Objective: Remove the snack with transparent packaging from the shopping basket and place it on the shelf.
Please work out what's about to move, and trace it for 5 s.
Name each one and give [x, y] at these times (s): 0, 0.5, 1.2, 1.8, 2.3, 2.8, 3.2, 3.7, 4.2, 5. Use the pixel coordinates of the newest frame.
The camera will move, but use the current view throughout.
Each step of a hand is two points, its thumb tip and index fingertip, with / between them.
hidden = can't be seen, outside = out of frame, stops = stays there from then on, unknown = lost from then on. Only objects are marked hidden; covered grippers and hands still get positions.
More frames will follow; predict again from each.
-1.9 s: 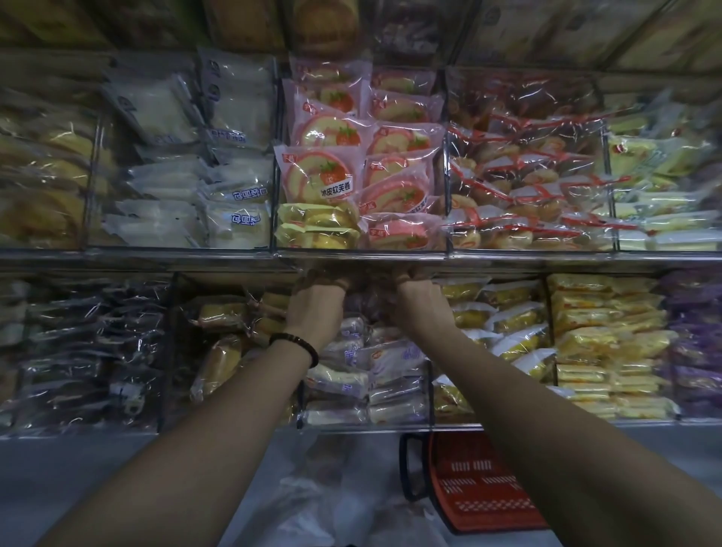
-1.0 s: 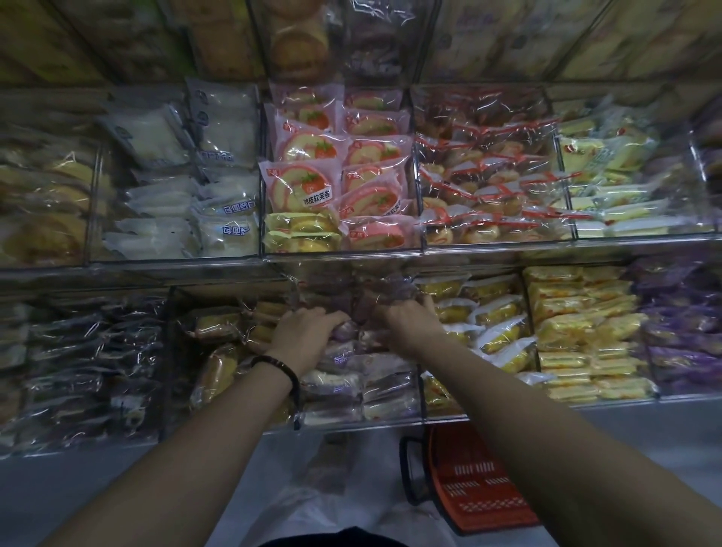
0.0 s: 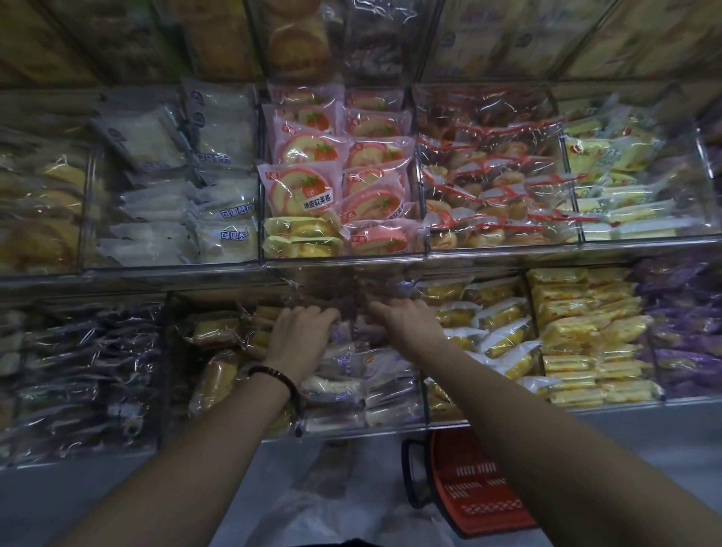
clear lavender-printed snack packet: [333, 390] [333, 390] [333, 390] [333, 390] [333, 390] [333, 390] [332, 388] [321, 369] [325, 359] [330, 380]
clear lavender-printed snack packet: [386, 364] [386, 364] [379, 347] [371, 346] [374, 341] [374, 342] [392, 338] stops
left hand: [327, 322]/[336, 319] [353, 316]/[343, 307] [324, 354]/[345, 342] [329, 344]/[343, 336] [329, 352]/[350, 334] [321, 357]/[349, 333] [300, 393]/[291, 365] [312, 388]/[300, 360] [309, 380]/[302, 352] [305, 384]/[282, 379]
right hand: [383, 327]/[373, 310] [382, 323]/[391, 307] [409, 358]/[391, 332] [389, 344]/[378, 319] [398, 337]/[391, 321] [394, 355]/[392, 330] [354, 403]/[363, 375] [346, 363]/[353, 357] [351, 363]/[363, 360] [411, 402]/[416, 407]

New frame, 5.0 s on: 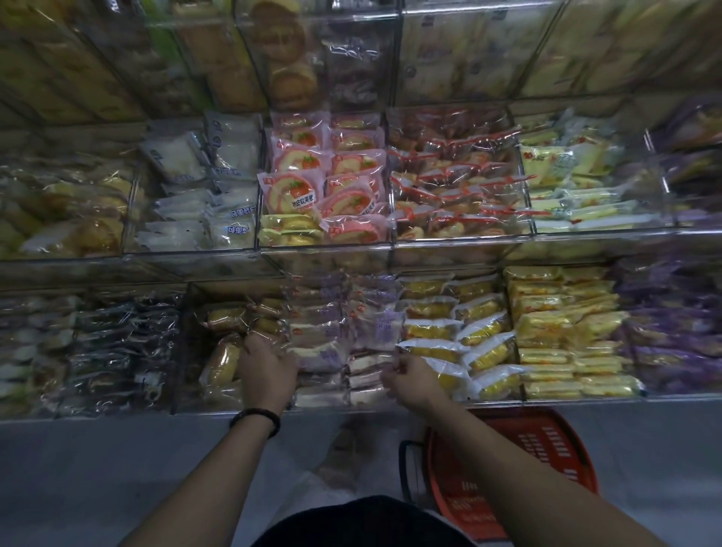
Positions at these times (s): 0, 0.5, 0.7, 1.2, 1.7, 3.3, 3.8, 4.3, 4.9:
left hand: [292, 357]/[272, 350] [329, 361]/[320, 371] [305, 351]/[295, 342] [302, 358]/[285, 338] [416, 325]/[417, 313] unknown
right hand: [383, 376]/[388, 382] [382, 383]/[385, 388] [346, 370]/[354, 352] [348, 350]/[351, 345] [445, 318]/[448, 320] unknown

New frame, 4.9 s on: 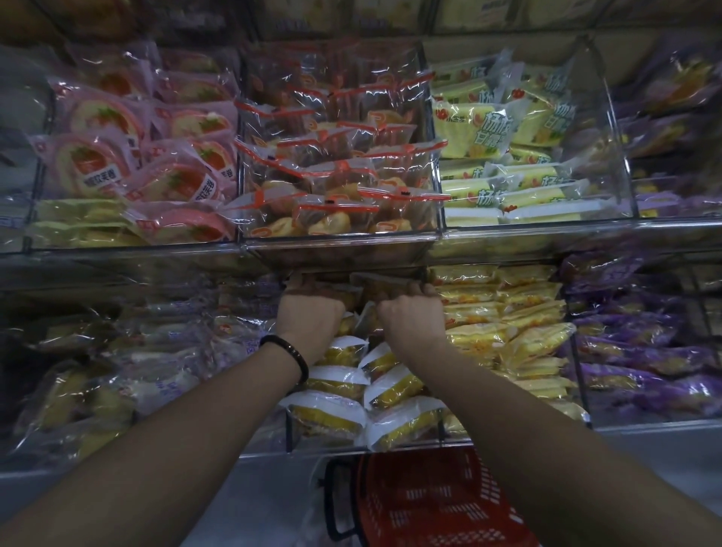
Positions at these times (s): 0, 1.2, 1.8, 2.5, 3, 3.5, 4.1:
yellow cake in white-edged clear wrapper: [344, 351] [353, 350] [346, 350] [350, 350] [346, 350] [344, 352] [323, 353]
yellow cake in white-edged clear wrapper: [379, 359] [373, 359] [374, 351] [369, 351] [367, 352] [381, 352] [394, 346]
yellow cake in white-edged clear wrapper: [336, 381] [336, 381] [336, 381] [336, 381] [336, 381] [336, 381] [351, 384]
yellow cake in white-edged clear wrapper: [394, 388] [394, 388] [394, 388] [394, 388] [394, 388] [394, 388] [380, 393]
left hand: [313, 319]/[320, 323] [337, 346]/[346, 331] [319, 336]/[324, 345] [335, 334]/[333, 340] [337, 331]/[339, 337] [321, 366]/[342, 349] [339, 389]/[343, 385]
right hand: [393, 317]/[390, 311] [371, 370]/[371, 347] [397, 341]/[392, 324] [386, 347]/[380, 328] [390, 342]/[378, 325] [421, 364]/[395, 345] [381, 398]/[373, 369]

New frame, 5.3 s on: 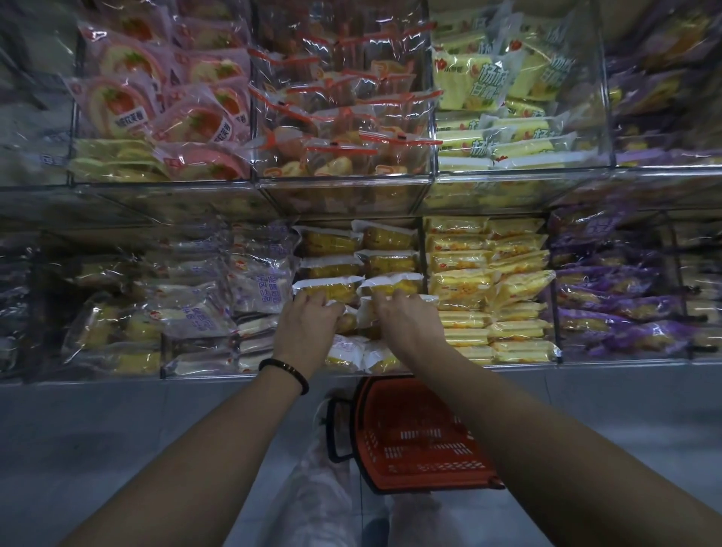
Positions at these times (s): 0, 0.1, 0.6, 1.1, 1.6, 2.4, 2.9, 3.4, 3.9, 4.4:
yellow cake in white-edged clear wrapper: [346, 319] [347, 320] [350, 317] [341, 315] [324, 313] stops
yellow cake in white-edged clear wrapper: [370, 315] [368, 314] [368, 311] [383, 312] [393, 311] stops
yellow cake in white-edged clear wrapper: [344, 354] [344, 354] [344, 354] [344, 354] [347, 352] [345, 345] [335, 339] stops
yellow cake in white-edged clear wrapper: [385, 360] [385, 360] [385, 360] [385, 360] [380, 353] [393, 338] [411, 349] hidden hidden hidden
left hand: [336, 320]/[332, 320] [336, 319]/[331, 319] [349, 311]/[353, 295] [341, 337]/[341, 327] [344, 344]/[342, 328] [347, 346]/[347, 331] [373, 367]/[373, 347] [457, 300]/[453, 290] [483, 240]/[478, 237] [466, 244]/[471, 246]
right hand: [398, 311]/[386, 294] [400, 310]/[390, 297] [372, 314]/[384, 282] [401, 348]/[394, 323] [395, 354]/[374, 323] [380, 369]/[382, 329] [458, 348]/[453, 326] [563, 307]/[558, 294] [536, 249]/[526, 240] [527, 240]/[504, 229]

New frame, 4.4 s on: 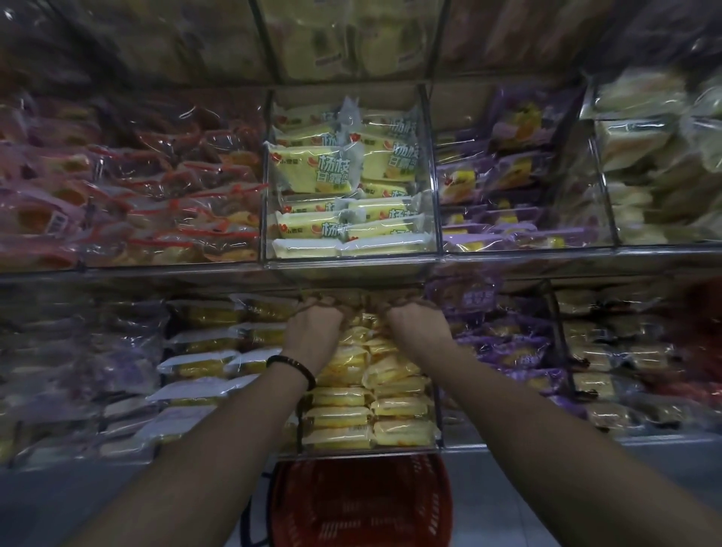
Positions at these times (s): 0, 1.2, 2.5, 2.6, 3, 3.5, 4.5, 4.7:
yellow snack packet: [391, 370] [389, 379] [385, 378] [384, 378] [387, 362] [381, 357] [398, 357] [398, 357]
left hand: [335, 320]/[345, 320] [349, 340]/[354, 325] [349, 352]/[348, 336] [349, 370]/[350, 346] [326, 380]/[343, 353] [333, 377]/[348, 355] [432, 422]/[434, 403] [463, 399]/[462, 385]
right hand: [396, 316]/[378, 303] [397, 358]/[385, 337] [404, 366]/[403, 344] [407, 398]/[398, 368] [424, 374]/[407, 357] [405, 377]/[386, 349] [519, 419]/[518, 401] [551, 393]/[549, 375]

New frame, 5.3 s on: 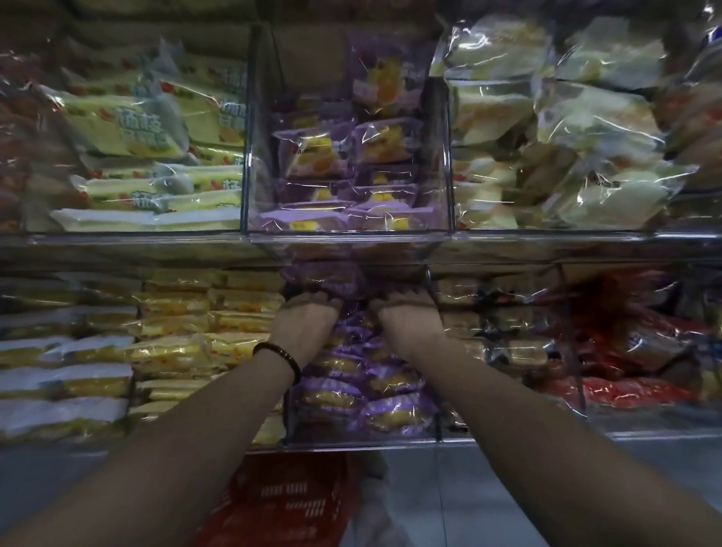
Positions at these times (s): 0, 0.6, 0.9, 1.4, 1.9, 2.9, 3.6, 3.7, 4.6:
purple-wrapped cake packet: [350, 336] [350, 336] [350, 336] [350, 336] [353, 344] [343, 347] [339, 345] [340, 343] [334, 340]
purple-wrapped cake packet: [384, 350] [384, 350] [384, 350] [384, 350] [377, 349] [375, 343] [388, 336] [391, 336] [385, 333]
left hand: [325, 315]/[334, 306] [330, 322]/[341, 317] [339, 318]/[345, 314] [332, 317]/[352, 303] [343, 346]/[353, 328] [328, 334]/[333, 334] [337, 379]/[340, 362] [326, 383]/[340, 357] [319, 367]/[326, 347]
right hand: [377, 339]/[376, 314] [385, 318]/[382, 307] [387, 334]/[385, 313] [380, 331]/[370, 299] [386, 365]/[380, 332] [388, 336]/[374, 329] [402, 380]/[389, 358] [394, 390]/[383, 365] [392, 366]/[386, 353]

